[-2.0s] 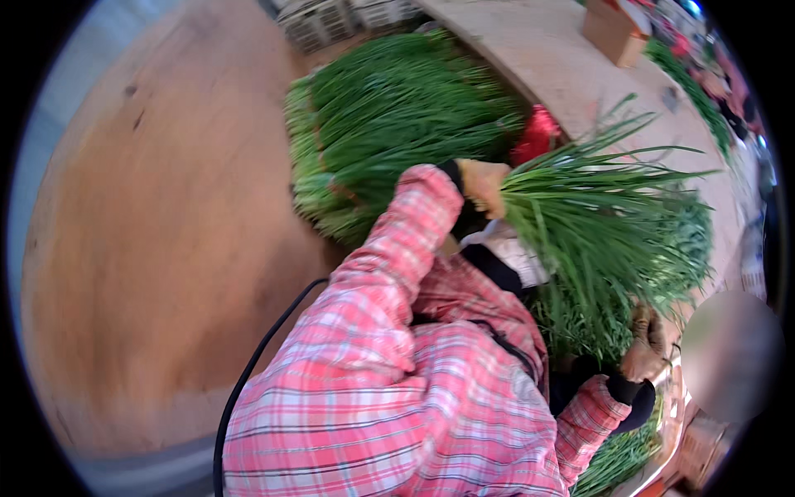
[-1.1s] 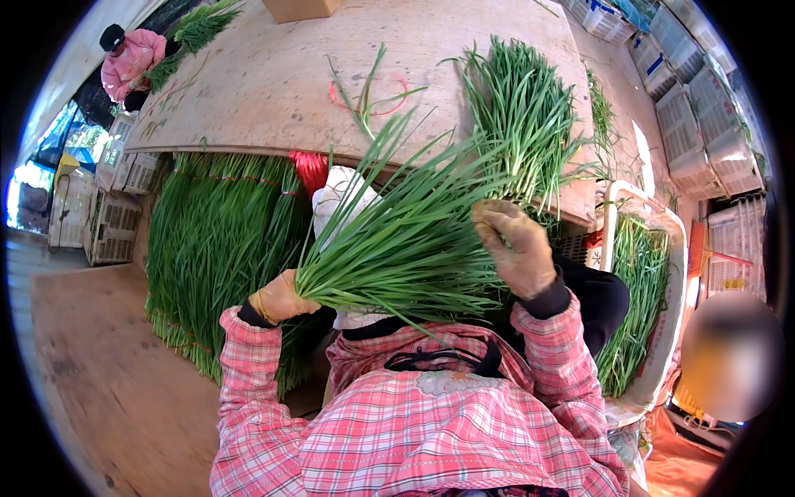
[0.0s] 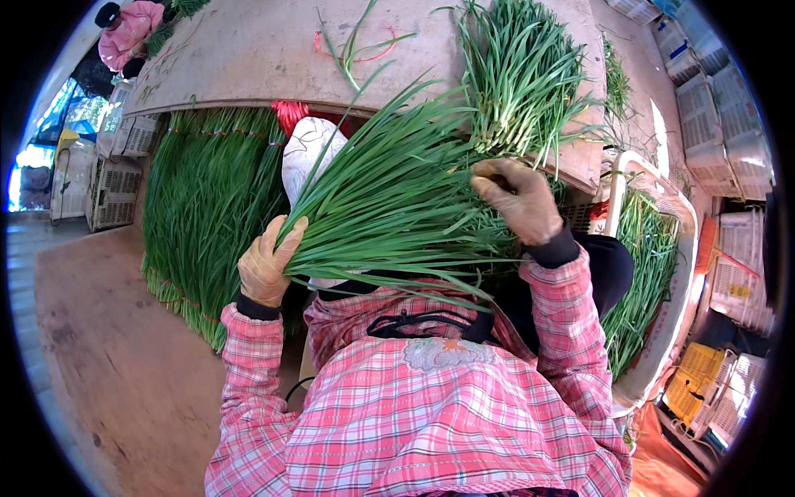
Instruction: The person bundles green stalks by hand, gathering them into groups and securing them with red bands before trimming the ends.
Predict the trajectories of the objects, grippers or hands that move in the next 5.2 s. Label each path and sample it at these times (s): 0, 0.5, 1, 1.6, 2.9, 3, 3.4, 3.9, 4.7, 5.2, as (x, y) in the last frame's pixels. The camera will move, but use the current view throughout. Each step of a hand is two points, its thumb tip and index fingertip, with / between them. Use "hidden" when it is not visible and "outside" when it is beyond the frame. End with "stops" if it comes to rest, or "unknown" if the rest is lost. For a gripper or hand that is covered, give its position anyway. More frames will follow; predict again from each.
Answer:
bunch of green chives: (379, 205) (373, 207) (372, 198) (381, 199) (373, 208) (373, 202) (364, 205) (294, 159) (314, 170) (317, 178)
left hand: (285, 249)/(303, 221) (288, 250)/(301, 221) (288, 248)/(295, 219) (291, 246)/(289, 224) (286, 247)/(290, 224) (285, 246)/(290, 223) (281, 249)/(281, 221) (276, 272)/(276, 255) (281, 275)/(284, 255) (285, 274)/(287, 255)
right hand: (476, 183)/(478, 174) (490, 198)/(497, 190) (470, 216)/(469, 192) (494, 165)/(499, 157) (484, 145)/(488, 132) (456, 135)/(456, 106) (502, 158)/(502, 162) (511, 201)/(509, 189) (378, 166)/(386, 141) (391, 217)/(384, 206)

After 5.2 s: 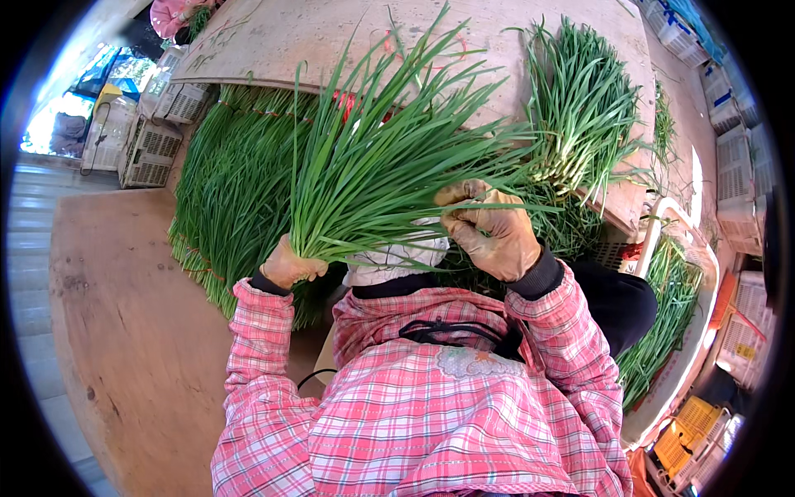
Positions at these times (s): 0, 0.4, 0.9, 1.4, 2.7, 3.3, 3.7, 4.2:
bunch of green chives: (373, 176) (385, 181) (381, 169) (388, 168) outside (421, 25) (432, 29) (434, 37)
single green stalk: (415, 61) (415, 61) (415, 61) (415, 61) (415, 61) (475, 67) outside hidden
left hand: (326, 265)/(330, 247) (327, 264)/(331, 246) (326, 265)/(337, 225) (327, 265)/(337, 225) outside (418, 68)/(425, 68) (430, 72)/(430, 70) (421, 91)/(399, 66)
right hand: (449, 228)/(443, 217) (452, 219)/(452, 222) (561, 244)/(569, 237) (525, 222)/(520, 224) (468, 122)/(475, 126) (499, 100)/(494, 101) (566, 7)/outside (442, 82)/(446, 81)

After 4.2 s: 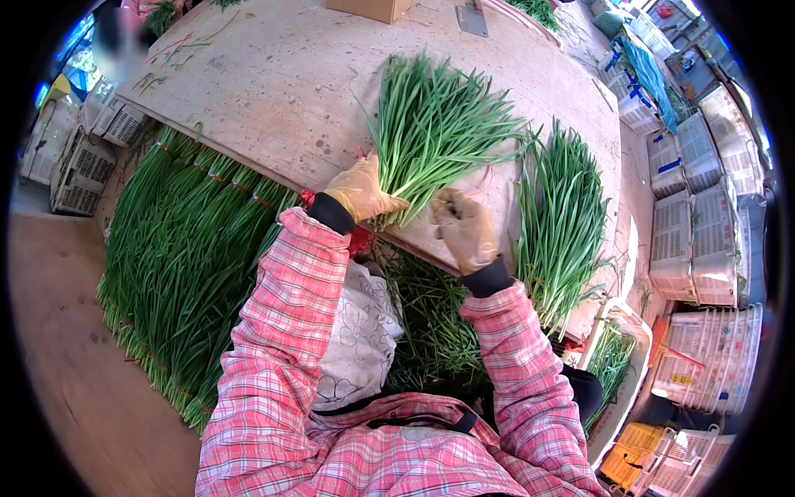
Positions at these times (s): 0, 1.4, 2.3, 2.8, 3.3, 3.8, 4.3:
bunch of green chives: (429, 134) (420, 139) (429, 126) (475, 159) stops
bunch of green chives: (559, 217) (559, 217) (559, 217) (559, 217) (547, 233) (541, 238) (531, 276)
red tie band: (363, 157) (453, 190) stops
left hand: (404, 203)/(380, 159) (351, 148)/(349, 145) (398, 166)/(401, 145) (529, 258)/(497, 217) (515, 279)/(517, 266) (517, 299)/(515, 271) (503, 349)/(502, 322)
right hand: (434, 203)/(436, 198) (455, 199)/(458, 195) (481, 266)/(487, 255) (571, 318)/(565, 322) (515, 303)/(532, 286) (549, 316)/(537, 315) (531, 323)/(519, 312)

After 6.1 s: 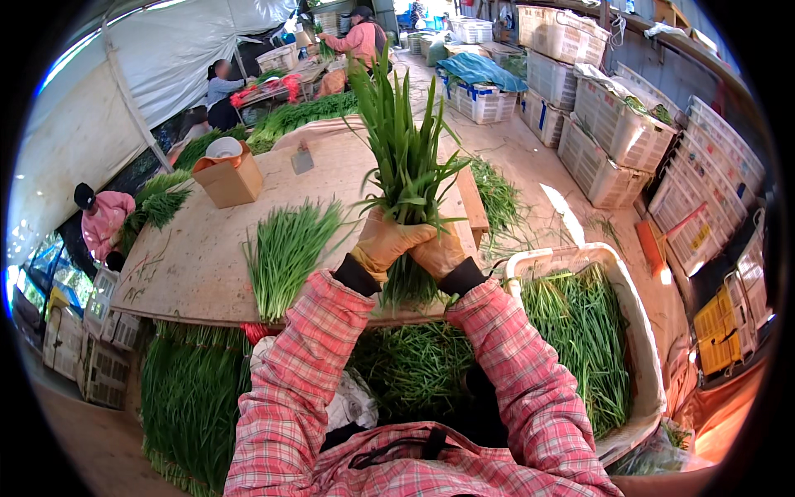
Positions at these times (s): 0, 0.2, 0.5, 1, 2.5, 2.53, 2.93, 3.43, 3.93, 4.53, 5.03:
bunch of green chives: (406, 180) (409, 179) (367, 175) (269, 327) (281, 397) (281, 396) (288, 403) (291, 398) (287, 402) (287, 395) (284, 393)
left hand: (434, 230)/(431, 209) (441, 224)/(435, 203) (400, 203)/(400, 194) (218, 288)/(225, 290) (229, 373)/(233, 365) (229, 375)/(232, 367) (221, 386)/(223, 378) (223, 378)/(224, 368) (217, 387)/(216, 375) stops
right hand: (410, 225)/(400, 207) (399, 229)/(400, 210) (377, 252)/(393, 217) (392, 371)/(397, 331) (358, 404)/(361, 379) (364, 408)/(368, 381) (432, 368)/(433, 376) (371, 401)/(368, 390) (366, 417)/(359, 405) (401, 380)/(399, 381) (355, 405)/(362, 391)

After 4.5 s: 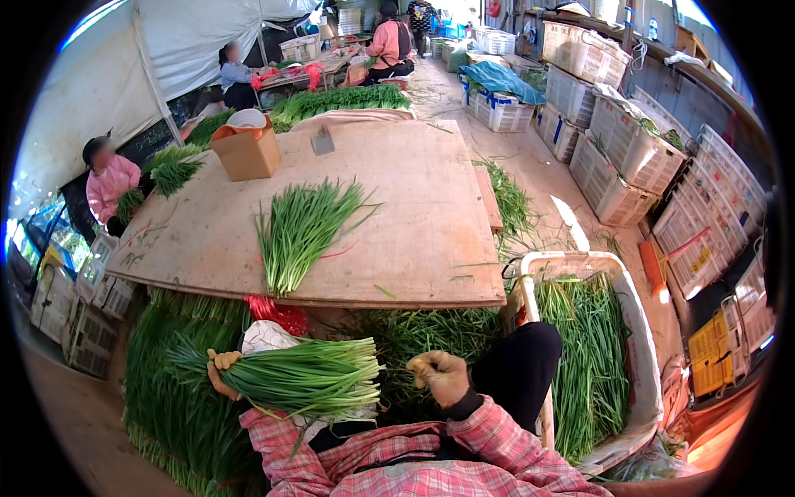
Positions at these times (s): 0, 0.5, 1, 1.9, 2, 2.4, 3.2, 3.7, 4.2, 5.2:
left hand: (208, 362)/(208, 347) (211, 356)/(213, 343) (211, 356)/(212, 341) (211, 357)/(212, 344) (211, 356)/(212, 342) (212, 353)/(214, 339) (212, 350)/(215, 336) (216, 348)/(219, 335) (220, 351)/(222, 339) (225, 356)/(227, 341)
right hand: (415, 363)/(413, 364) (364, 387)/(371, 374) (376, 391)/(383, 364) (459, 366)/(463, 352) (433, 372)/(439, 352) (373, 408)/(373, 403) (371, 399)/(367, 387) (376, 395)/(377, 392) (376, 421)/(373, 419) (355, 410)/(356, 387)

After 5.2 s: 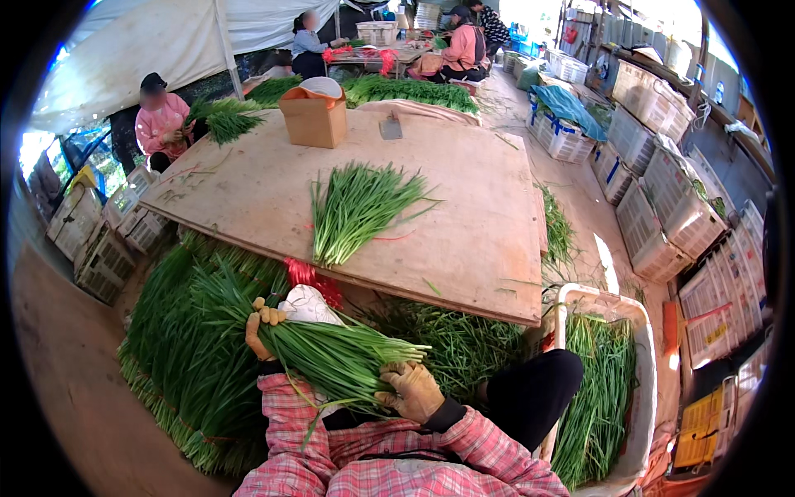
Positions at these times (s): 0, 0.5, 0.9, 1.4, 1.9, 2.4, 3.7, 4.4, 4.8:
left hand: (253, 314)/(259, 300) (242, 315)/(246, 301) (245, 315)/(250, 302) (249, 315)/(253, 307) (242, 319)/(245, 315) (245, 319)/(251, 304) stops
right hand: (376, 396)/(381, 374) (387, 389)/(383, 370) (387, 370)/(393, 361) (412, 357)/(418, 358) (469, 375)/(475, 374) (440, 348)/(445, 349) (388, 346)/(388, 338) (413, 346)/(419, 351) (466, 375)/(474, 378)

